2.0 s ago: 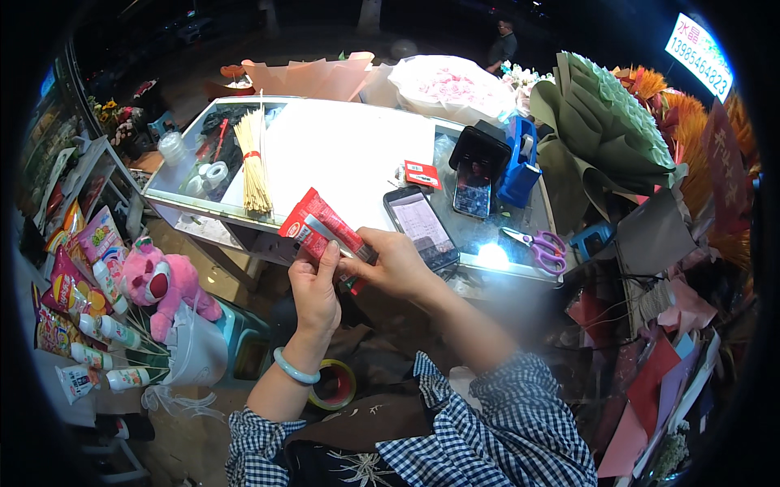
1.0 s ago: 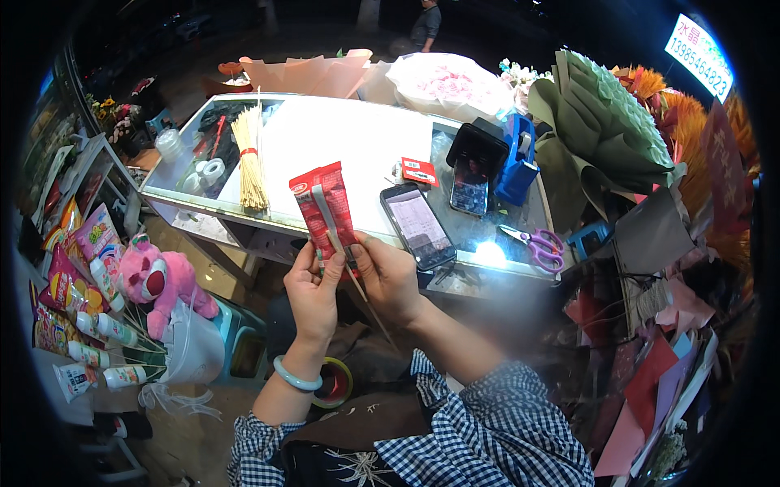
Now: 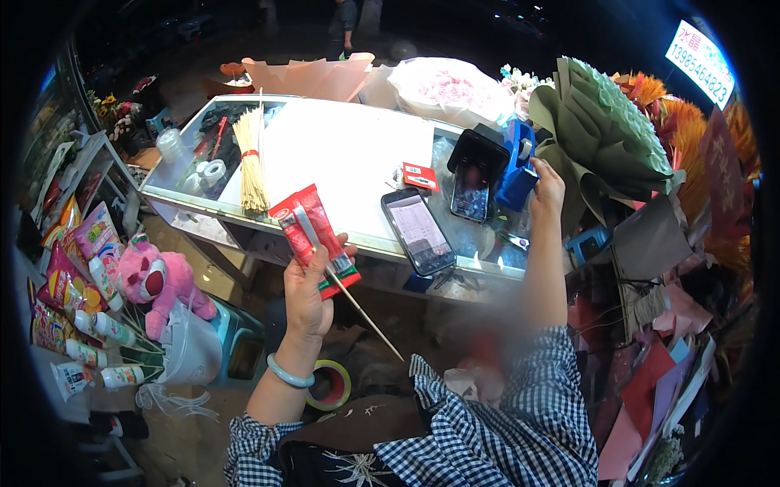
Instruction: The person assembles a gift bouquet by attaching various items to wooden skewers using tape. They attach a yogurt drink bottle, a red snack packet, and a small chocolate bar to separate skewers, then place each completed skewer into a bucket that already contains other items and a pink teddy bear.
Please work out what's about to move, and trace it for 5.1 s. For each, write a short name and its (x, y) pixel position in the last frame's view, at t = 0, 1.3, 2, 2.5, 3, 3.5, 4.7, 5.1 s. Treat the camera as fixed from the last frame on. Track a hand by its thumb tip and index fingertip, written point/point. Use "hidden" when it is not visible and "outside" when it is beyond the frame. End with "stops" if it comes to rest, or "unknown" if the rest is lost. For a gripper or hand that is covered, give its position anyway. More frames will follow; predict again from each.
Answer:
red snack packet: (314, 239) (317, 236) (296, 246) (335, 245) (314, 246) (320, 255) (315, 244) (315, 248)
wooden skewer: (363, 314) hidden (331, 273) (385, 324) (372, 311) (372, 326) (406, 326) (398, 328)
left hand: (319, 248)/(330, 232) (308, 253)/(328, 233) (289, 260)/(302, 233) (340, 265)/(355, 248) (319, 251)/(331, 237) (321, 253)/(330, 256) (336, 253)/(347, 261) (328, 251)/(342, 258)
right hand: (536, 163)/(531, 161) (333, 264)/(331, 278) (346, 286)/(359, 282) (345, 292)/(343, 283) (543, 160)/(541, 164) (538, 168)/(537, 166) (347, 287)/(361, 277) (342, 282)/(364, 255)

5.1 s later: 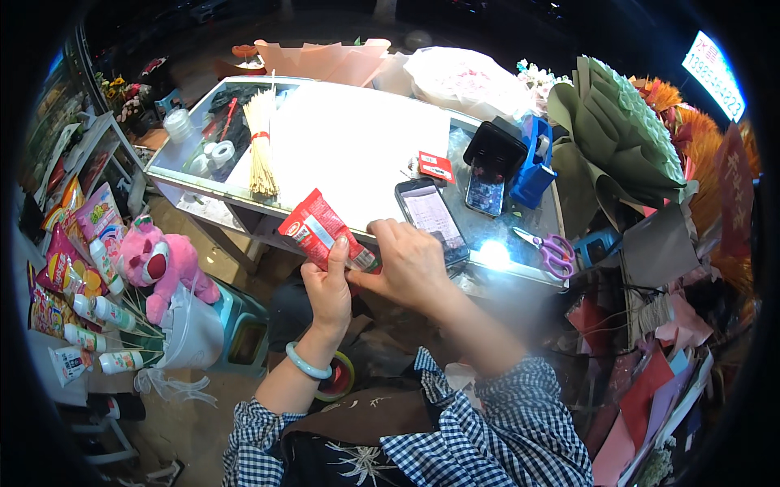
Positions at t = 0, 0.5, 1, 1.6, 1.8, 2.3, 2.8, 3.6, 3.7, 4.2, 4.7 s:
red snack packet: (325, 235) (329, 247) (321, 244) (344, 217) (344, 225) (377, 241) (389, 219) (130, 219) (129, 230) (110, 234) hidden
wooden skewer: (408, 322) (396, 323) (400, 317) (369, 319) (359, 319) (351, 343) hidden hidden hidden hidden (118, 410)
left hand: (339, 239)/(353, 247) (336, 248)/(346, 256) (347, 252)/(349, 257) (360, 249)/(355, 230) (344, 241)/(350, 234) (352, 254)/(374, 264) (365, 287)/(361, 280) (140, 270)/(137, 266) (142, 275)/(139, 271) (134, 282)/(128, 280) (102, 421)/(105, 417)
right hand: (352, 271)/(376, 245) (377, 268)/(369, 279) (367, 281)/(363, 276) (361, 286)/(359, 274) (372, 280)/(372, 264) (383, 224)/(371, 227) (395, 206)/(387, 203) (375, 262)/(370, 260) (376, 264)/(372, 264) (378, 268)/(375, 268) (445, 269)/(439, 263)

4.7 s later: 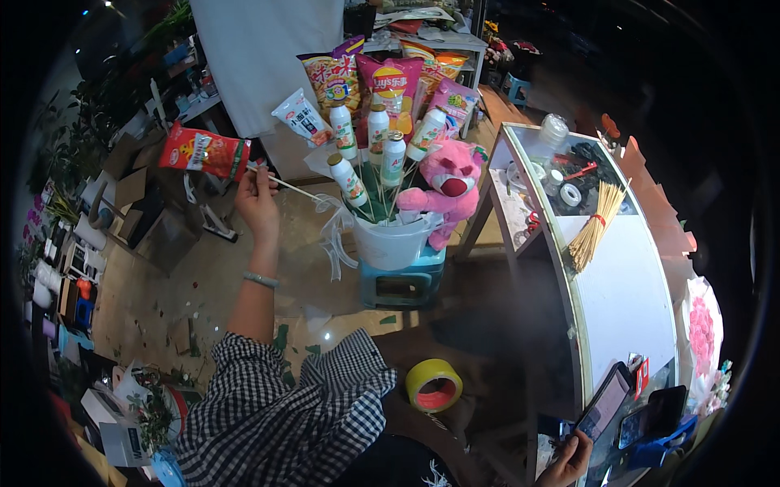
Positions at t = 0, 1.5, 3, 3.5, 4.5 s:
red snack packet: (205, 152) (320, 164) (313, 154) (305, 152) (340, 158)
wooden skewer: (290, 186) (357, 214) hidden hidden hidden
small clear-edged snack sachet: (641, 376) (641, 376) (641, 376) (641, 376) (642, 336)
left hand: (266, 169)/(272, 171) (357, 209)/(355, 197) (289, 142)/(302, 147) (292, 137)/(299, 137) (352, 198)/(355, 173)
right hand: (575, 437)/(576, 430) (579, 436)/(581, 432) (585, 445)/(585, 442) (624, 449)/(625, 446) (633, 346)/(628, 347)

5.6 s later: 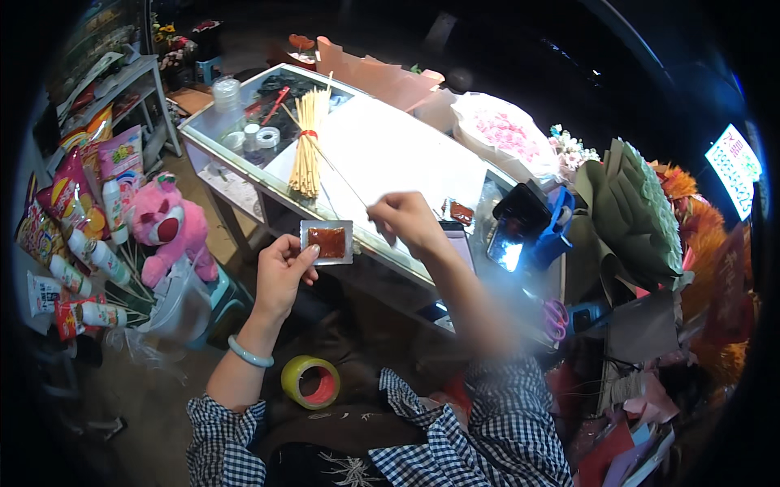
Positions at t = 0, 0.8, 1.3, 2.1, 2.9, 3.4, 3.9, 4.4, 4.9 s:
small clear-edged snack sachet: (327, 241) (388, 238) stops
wooden skewer: (331, 162) (406, 290) (345, 281) (316, 341) (320, 338) (324, 341) (341, 341) (350, 325) (348, 328)
left hand: (315, 247)/(312, 251) (362, 245)/(365, 244) (404, 332)/(411, 309) (386, 335)/(406, 317) (391, 324)/(407, 308) (398, 325)/(417, 307) (401, 321)/(402, 318) (387, 314)/(386, 311) (384, 309)/(385, 311)
right hand: (370, 212)/(372, 224) (444, 339)/(443, 342) (431, 352)/(430, 349) (570, 216)/(571, 214) (537, 275)/(535, 278) (414, 315)/(414, 322) (414, 323)/(405, 301) (412, 305)/(401, 298) (405, 296)/(397, 295)

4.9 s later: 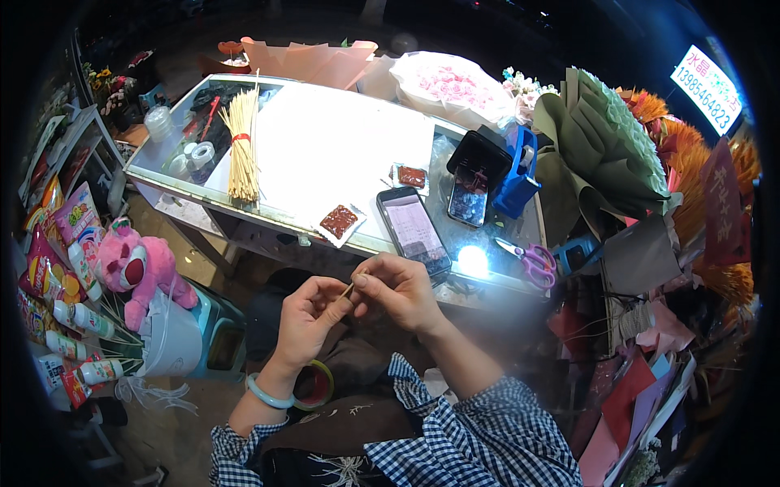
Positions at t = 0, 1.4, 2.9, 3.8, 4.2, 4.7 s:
small clear-edged snack sachet: (339, 222) (337, 225) hidden (343, 237) (343, 237) (356, 244)
wooden skewer: (311, 326) (290, 285) (289, 333) (295, 323) (301, 319) (290, 334)
left hand: (343, 298)/(346, 299) (323, 234)/(329, 247) (327, 261)/(337, 257) (328, 252)/(343, 242) (333, 251)/(345, 239) (350, 261)/(360, 241)
right hand: (359, 281)/(352, 281) (340, 224)/(345, 212) (346, 266)/(330, 237) (538, 169)/(533, 169) (524, 203)/(523, 205) (503, 219)/(497, 220)

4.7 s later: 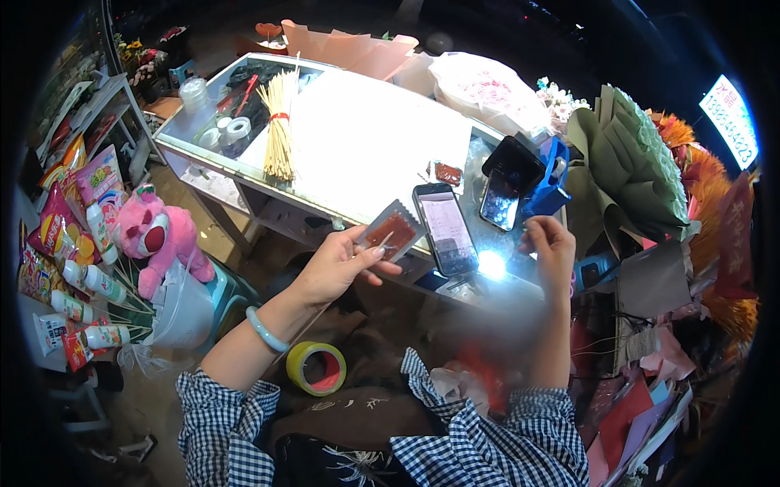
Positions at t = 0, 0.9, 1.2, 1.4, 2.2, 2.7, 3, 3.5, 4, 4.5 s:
small clear-edged snack sachet: (391, 234) (411, 236) (424, 234) (417, 241) (311, 168) (301, 186) (320, 195) (355, 206) (353, 206) (345, 210)
wooden skewer: (313, 317) (343, 322) (364, 285) (351, 301) (329, 293) (354, 275) (363, 290) (380, 289) (381, 287) (368, 287)
left hand: (384, 250)/(394, 231) (398, 258)/(404, 229) (376, 248)/(354, 199) (400, 259)/(396, 226) (299, 184)/(312, 164) (291, 193)/(303, 178) (305, 200)/(324, 186) (335, 210)/(360, 198) (331, 219)/(356, 206) (350, 222)/(358, 210)
right hand: (532, 226)/(526, 226) (410, 248)/(416, 218) (422, 246)/(421, 229) (415, 256)/(413, 238) (568, 185)/(559, 191) (554, 213)/(551, 216) (560, 224)/(565, 227) (377, 256)/(381, 256) (352, 234)/(380, 239) (364, 238)/(371, 235)

